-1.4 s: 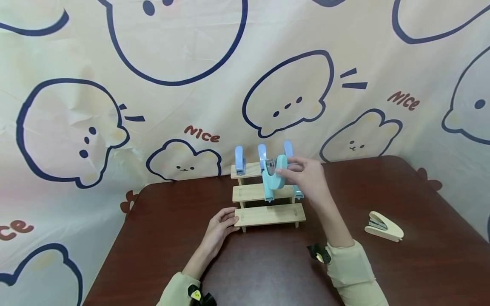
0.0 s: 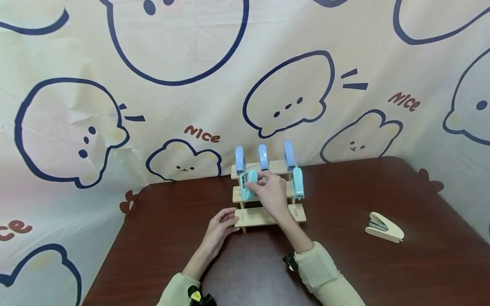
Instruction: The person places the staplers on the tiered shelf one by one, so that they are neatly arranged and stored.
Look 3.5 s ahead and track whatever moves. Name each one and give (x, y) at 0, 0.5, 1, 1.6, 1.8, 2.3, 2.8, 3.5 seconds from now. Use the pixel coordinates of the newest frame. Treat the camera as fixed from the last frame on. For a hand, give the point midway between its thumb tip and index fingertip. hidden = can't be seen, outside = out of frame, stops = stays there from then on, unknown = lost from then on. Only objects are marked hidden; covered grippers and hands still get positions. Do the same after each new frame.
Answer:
right hand: (243, 180) (242, 183) (239, 183) (239, 181) (238, 183) (239, 182) (263, 175) (311, 175)

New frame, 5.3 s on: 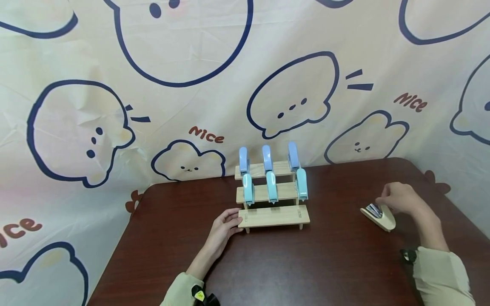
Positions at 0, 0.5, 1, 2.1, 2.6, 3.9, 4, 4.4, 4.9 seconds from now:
cream stapler: (380, 216) (366, 209) (363, 209) (359, 207) (362, 201) (365, 189) (365, 188) (363, 186) (360, 183)
right hand: (376, 202) (357, 198) (353, 202) (350, 202) (355, 197) (365, 184) (364, 183) (362, 181) (360, 178)

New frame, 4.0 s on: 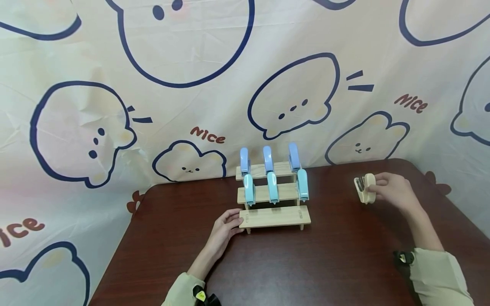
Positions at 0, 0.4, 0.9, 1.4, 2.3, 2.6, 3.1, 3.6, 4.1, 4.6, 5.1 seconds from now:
cream stapler: (366, 189) (364, 186) (361, 184) (359, 181) (353, 180) (346, 183) (339, 184) (333, 187) (326, 191) (321, 194) (312, 201)
right hand: (365, 184) (363, 181) (361, 179) (359, 176) (351, 174) (345, 176) (338, 178) (332, 181) (325, 185) (319, 188) (309, 195)

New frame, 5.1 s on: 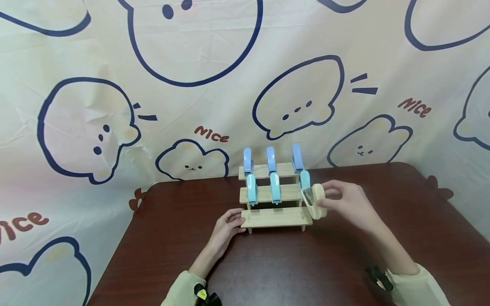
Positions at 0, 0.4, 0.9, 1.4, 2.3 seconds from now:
cream stapler: (315, 201) (308, 210) (302, 215) stops
right hand: (312, 196) (304, 204) (298, 210) (296, 212) (295, 214)

